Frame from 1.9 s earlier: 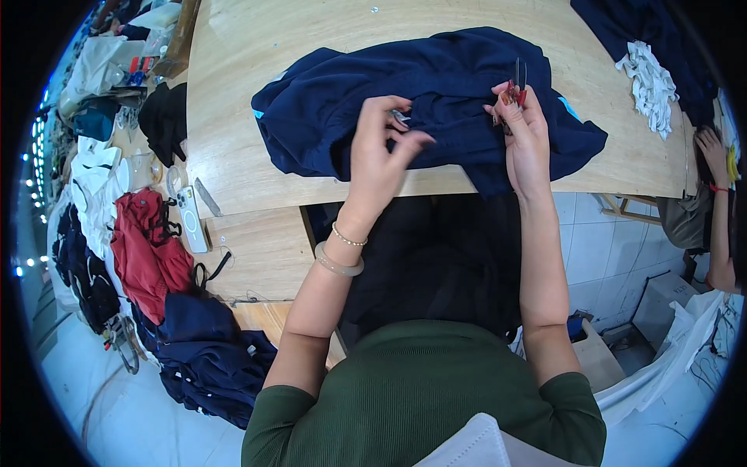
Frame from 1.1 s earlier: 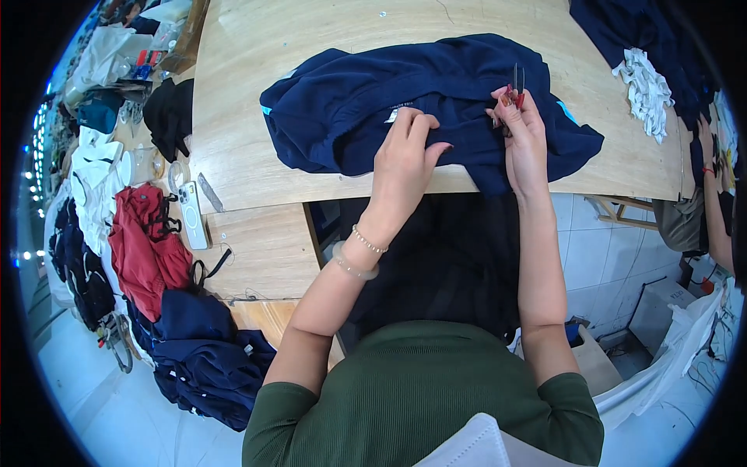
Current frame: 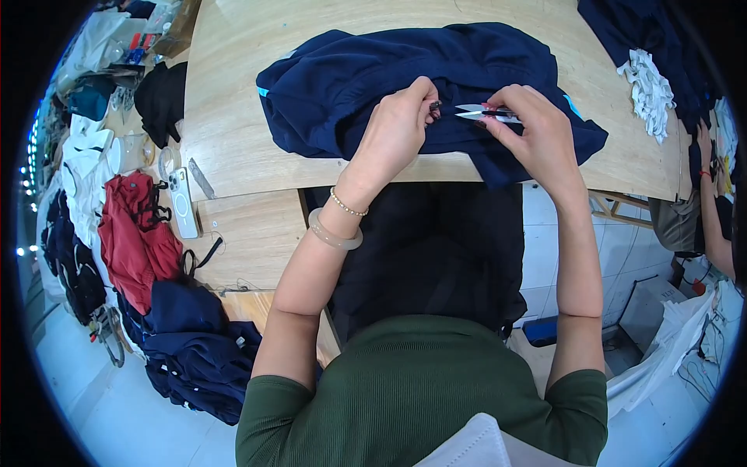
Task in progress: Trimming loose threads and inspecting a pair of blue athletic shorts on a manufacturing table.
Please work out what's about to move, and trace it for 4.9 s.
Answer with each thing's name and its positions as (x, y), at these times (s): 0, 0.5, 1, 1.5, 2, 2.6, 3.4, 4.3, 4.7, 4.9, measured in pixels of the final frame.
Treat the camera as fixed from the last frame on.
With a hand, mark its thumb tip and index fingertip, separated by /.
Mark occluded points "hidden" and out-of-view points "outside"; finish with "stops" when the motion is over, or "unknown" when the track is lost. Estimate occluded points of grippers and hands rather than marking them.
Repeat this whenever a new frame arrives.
red-handled thread snips: (490, 113) (473, 110) (480, 108) (487, 120) (473, 116) (472, 119) (474, 115) (472, 117) (487, 114) (480, 111)
left hand: (425, 99)/(429, 101) (424, 99)/(429, 103) (424, 102)/(426, 105) (429, 117)/(430, 112) (426, 109)/(430, 109) (427, 114)/(426, 109) (423, 105)/(425, 107) (422, 103)/(423, 107) (450, 205)/(453, 200) (456, 193)/(463, 186)
right hand: (487, 117)/(497, 108) (473, 118)/(480, 106) (479, 115)/(487, 104) (483, 132)/(491, 113) (474, 124)/(478, 108) (472, 126)/(476, 112) (471, 121)/(476, 110) (470, 123)/(476, 112) (486, 120)/(490, 107) (480, 121)/(483, 102)

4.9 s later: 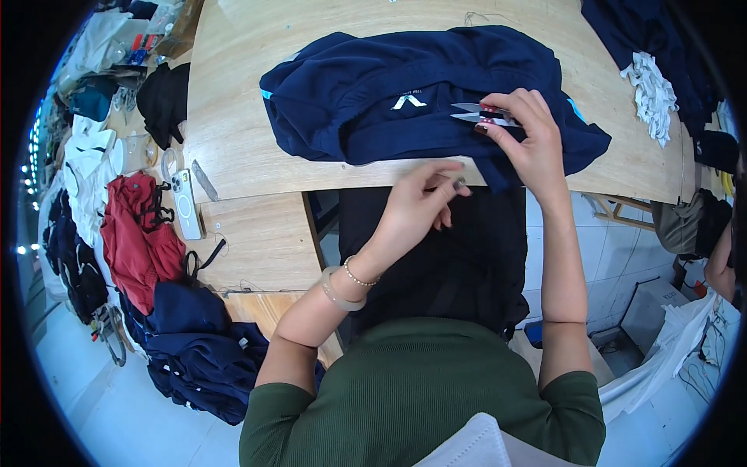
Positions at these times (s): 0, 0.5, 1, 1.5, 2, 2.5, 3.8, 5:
red-handled thread snips: (486, 114) (474, 118) (474, 118) (490, 101) (478, 123) (468, 120) (495, 117) (557, 105)
left hand: (461, 197)/(468, 190) (436, 164)/(430, 130) (437, 165)/(432, 131) (439, 131)/(440, 110) (430, 125)/(430, 116) (431, 125)/(431, 118) (338, 128)/(325, 120) (312, 130)/(315, 126)
right hand: (486, 125)/(489, 106) (473, 127)/(474, 108) (473, 128)/(474, 111) (486, 108)/(485, 93) (475, 129)/(483, 117) (469, 128)/(475, 117) (508, 116)/(496, 99) (543, 104)/(545, 98)

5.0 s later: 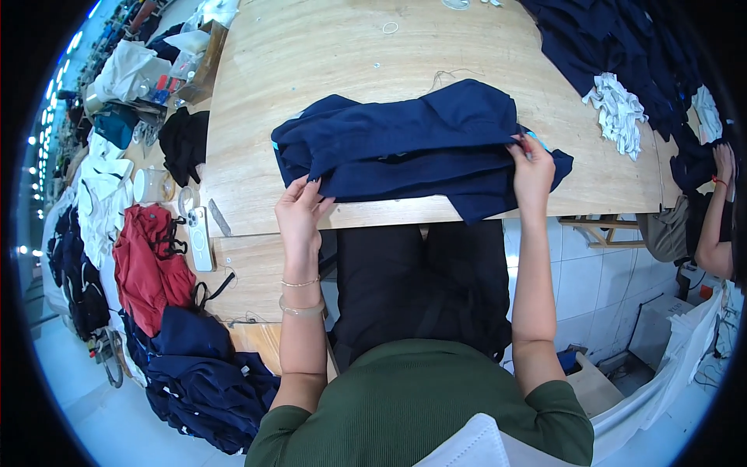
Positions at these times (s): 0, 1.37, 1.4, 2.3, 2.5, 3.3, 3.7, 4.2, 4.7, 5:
navy blue athletic shorts: (416, 147) (415, 161) (414, 160) (415, 162) (414, 163) (413, 163) (414, 163) (409, 161) stops
red-handled thread snips: (522, 141) (524, 141) (523, 139) (553, 152) (537, 184) (499, 193) (499, 191) (498, 187) (453, 144) (385, 107)
left hand: (312, 181)/(315, 177) (356, 155)/(356, 145) (397, 163)/(401, 153) (467, 165)/(471, 161) (469, 177)/(469, 172) (471, 180)/(470, 177) (471, 180)/(471, 177) (475, 185)/(475, 179) (348, 187)/(342, 177) (341, 173)/(341, 148)
right hand: (508, 143)/(511, 137) (510, 141)/(501, 136) (509, 140)/(500, 136) (550, 150)/(540, 154) (543, 174)/(532, 186) (500, 185)/(494, 204) (500, 181)/(494, 203) (500, 180)/(496, 201) (459, 140)/(437, 149) (385, 95)/(373, 109)

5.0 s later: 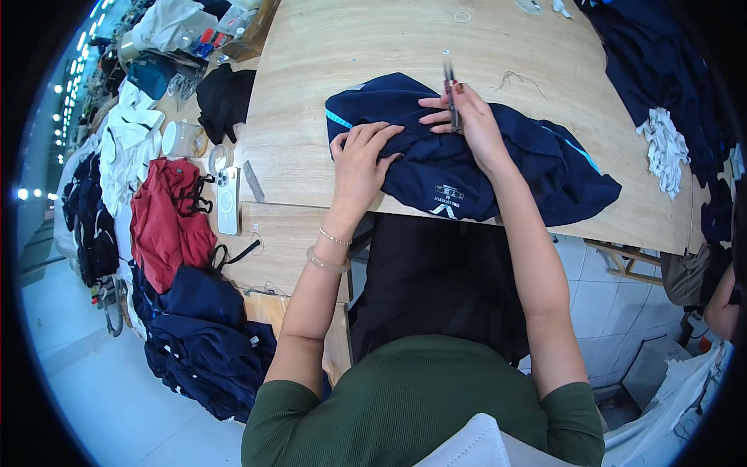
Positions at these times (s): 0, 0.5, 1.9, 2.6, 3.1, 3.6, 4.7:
red-handled thread snips: (452, 97) (452, 116) (469, 114) (495, 133) (427, 177) (417, 176) (436, 172)
left hand: (394, 155)/(400, 130) (397, 151)/(396, 137) (402, 160)/(395, 129) (384, 171)/(380, 153) (386, 169)/(381, 150) unknown
right hand: (454, 85)/(438, 96) (435, 114)/(431, 113) (468, 121)/(468, 113) (491, 139)/(491, 130) (434, 166)/(427, 182) (424, 167)/(419, 183) (443, 164)/(438, 176)

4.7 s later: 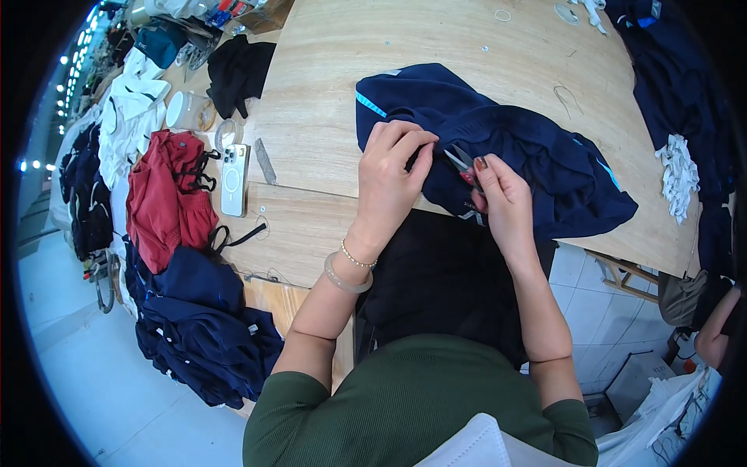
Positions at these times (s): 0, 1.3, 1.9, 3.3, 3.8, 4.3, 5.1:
red-handled thread snips: (467, 170) (459, 166) (461, 157) (448, 173) stops
left hand: (428, 147)/(432, 137) (407, 135)/(410, 131) (368, 123)/(381, 122) (419, 158)/(415, 146) unknown
right hand: (475, 163)/(467, 175) (452, 168)/(464, 160) (457, 161)/(464, 156) (449, 169)/(442, 186) (446, 168)/(439, 185) (449, 167)/(440, 186) (447, 173)/(447, 179)

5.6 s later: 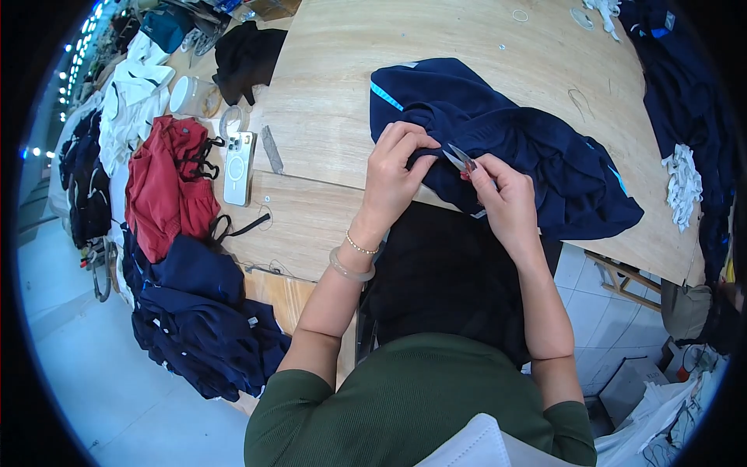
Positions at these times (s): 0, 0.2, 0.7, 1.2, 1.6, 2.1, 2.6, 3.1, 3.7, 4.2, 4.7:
red-handled thread snips: (466, 167) (458, 170) (480, 158) (487, 129) (496, 124) (475, 146) (461, 140) (484, 146) (466, 149) (469, 150) hidden
left hand: (428, 156)/(430, 144) (429, 156)/(431, 145) (432, 156)/(432, 142) (434, 155)/(432, 140) (430, 147)/(432, 142) (417, 131)/(422, 130) (419, 131)/(423, 130) (423, 151)/(427, 140) (422, 144)/(425, 138) stops
right hand: (469, 165)/(466, 172) (462, 169)/(460, 174) (460, 158)/(464, 147) (465, 132)/(467, 128) (473, 129)/(475, 128) (473, 156)/(477, 138) (456, 146)/(463, 135) (480, 151)/(488, 140) (461, 156)/(470, 145) (464, 157)/(473, 145) unknown

